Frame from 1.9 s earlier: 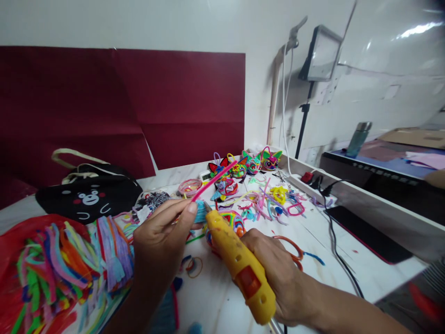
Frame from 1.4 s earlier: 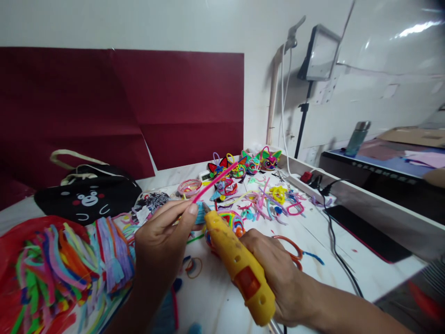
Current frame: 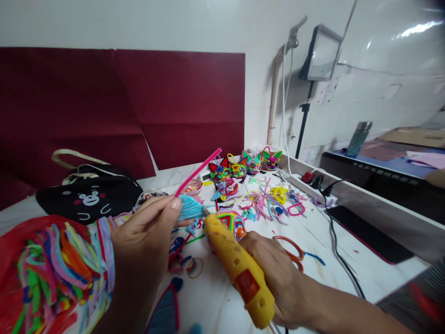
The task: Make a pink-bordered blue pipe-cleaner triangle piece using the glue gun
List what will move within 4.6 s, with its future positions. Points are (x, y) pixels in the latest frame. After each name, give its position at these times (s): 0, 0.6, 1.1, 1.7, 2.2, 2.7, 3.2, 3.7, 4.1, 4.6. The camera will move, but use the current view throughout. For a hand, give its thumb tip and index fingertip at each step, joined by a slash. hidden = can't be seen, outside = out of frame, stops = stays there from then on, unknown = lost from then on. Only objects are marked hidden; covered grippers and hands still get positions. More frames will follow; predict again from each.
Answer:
blue pipe-cleaner triangle with pink border: (188, 209) (180, 207) (177, 205) (189, 208) (197, 212) (202, 214) (204, 215) (202, 214) (200, 213) (196, 212)
left hand: (178, 199)/(181, 198) (169, 197)/(168, 194) (167, 195)/(167, 192) (180, 198)/(180, 199) (191, 204)/(195, 206) (196, 208)/(202, 208) (199, 209)/(204, 211) (198, 209)/(203, 208) (194, 206)/(198, 208) (188, 204)/(192, 208)

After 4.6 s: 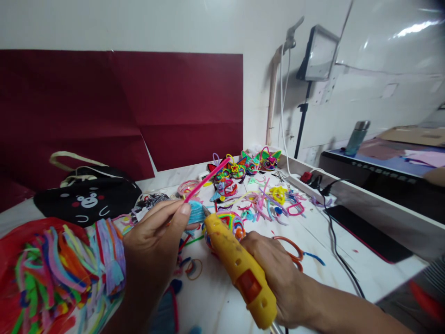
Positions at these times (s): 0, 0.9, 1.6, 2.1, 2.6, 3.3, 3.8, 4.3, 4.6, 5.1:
yellow hot glue gun: (241, 268) (239, 267) (236, 269) (231, 298) (238, 317) stops
blue pipe-cleaner triangle with pink border: (195, 213) (189, 211) (176, 209) (169, 208) (184, 214) stops
left hand: (187, 205)/(191, 209) (177, 202)/(182, 204) (163, 199)/(163, 197) (153, 199)/(156, 198) (173, 207)/(179, 205) (181, 208)/(186, 209) (179, 207)/(186, 206) (180, 207)/(186, 207) (180, 205)/(185, 204) (180, 205)/(184, 203)
right hand: (244, 287)/(242, 278) (244, 292)/(240, 278) (239, 285)/(238, 278) (246, 319)/(242, 298) (238, 293)/(230, 276) (211, 199)/(200, 196) (209, 209)/(192, 203) (207, 212)/(192, 205) (205, 213)/(189, 205) (206, 210)/(187, 205)

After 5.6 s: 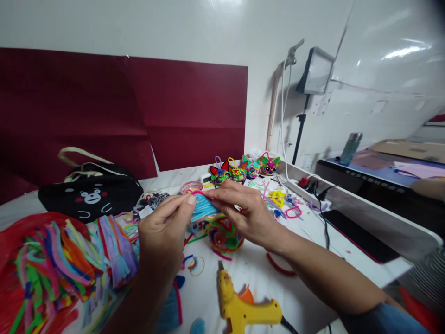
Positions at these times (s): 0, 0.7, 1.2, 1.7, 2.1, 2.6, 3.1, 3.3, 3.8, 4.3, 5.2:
blue pipe-cleaner triangle with pink border: (202, 207) (200, 206) (200, 206) (202, 206) (204, 206) (213, 194) (214, 193) (214, 193) (213, 194) (213, 194) (207, 202)
left hand: (192, 198)/(194, 195) (192, 198)/(196, 197) (195, 198)/(200, 200) (197, 198)/(201, 198) (200, 197)/(200, 197) (207, 200)/(201, 193) (209, 202)/(204, 200) (209, 202)/(204, 198) (208, 203)/(206, 199) (211, 203)/(206, 199) (214, 206)/(205, 193)
right hand: (217, 202)/(201, 197) (212, 206)/(198, 195) (210, 204)/(199, 197) (210, 203)/(200, 198) (212, 200)/(203, 197) (223, 188)/(217, 184) (224, 186)/(219, 183) (223, 187)/(218, 183) (223, 188)/(217, 184) (222, 188)/(216, 184) (215, 196)/(208, 193)

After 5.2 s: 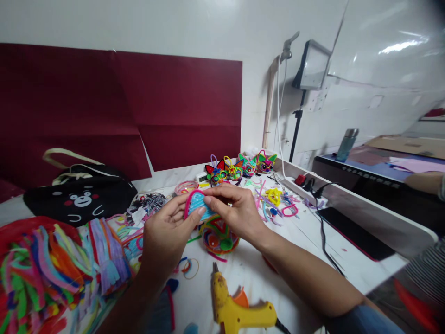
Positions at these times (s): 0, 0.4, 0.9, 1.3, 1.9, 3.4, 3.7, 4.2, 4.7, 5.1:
blue pipe-cleaner triangle with pink border: (197, 205) (196, 203) (193, 201) (191, 201) (193, 202) (205, 207) (206, 213) (207, 214) (206, 214) (202, 214)
left hand: (205, 209)/(196, 195) (203, 205)/(191, 193) (199, 203)/(188, 193) (197, 202)/(186, 192) (197, 203)/(186, 194) (196, 195)/(195, 198) (203, 198)/(201, 200) (205, 199)/(201, 202) unknown
right hand: (206, 199)/(198, 195) (207, 197)/(196, 191) (209, 196)/(196, 189) (207, 198)/(190, 190) (204, 201)/(201, 195) (214, 201)/(210, 205) (215, 204)/(208, 209) (213, 204)/(207, 209) (211, 205)/(206, 207) (208, 205)/(209, 207)

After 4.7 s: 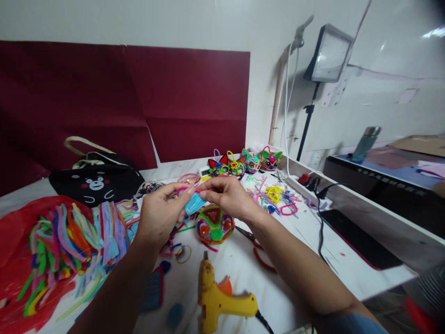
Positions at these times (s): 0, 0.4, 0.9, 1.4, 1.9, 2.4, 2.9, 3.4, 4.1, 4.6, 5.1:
blue pipe-cleaner triangle with pink border: (194, 203) (191, 203) (193, 202) (194, 203) (193, 203) (194, 204) (194, 205) (193, 204) (188, 204) (185, 203) (184, 202)

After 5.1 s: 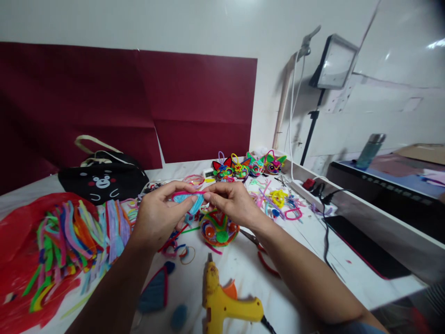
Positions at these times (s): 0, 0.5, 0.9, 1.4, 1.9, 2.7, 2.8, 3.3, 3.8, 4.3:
blue pipe-cleaner triangle with pink border: (193, 202) (192, 202) (193, 201) (197, 192) (201, 184) stops
left hand: (197, 198)/(193, 192) (198, 199)/(194, 192) (199, 199)/(194, 191) (194, 188)/(188, 180) (204, 195)/(196, 197) (196, 191)/(195, 195) (196, 192)/(194, 196) (195, 192)/(193, 195) (194, 192)/(193, 194) (194, 193)/(194, 198)
right hand: (204, 196)/(201, 202) (206, 196)/(202, 200) (206, 195)/(202, 200) (212, 186)/(209, 193) (216, 179)/(214, 187) (214, 179)/(213, 188) (214, 180)/(212, 188) (211, 180)/(210, 188) stops

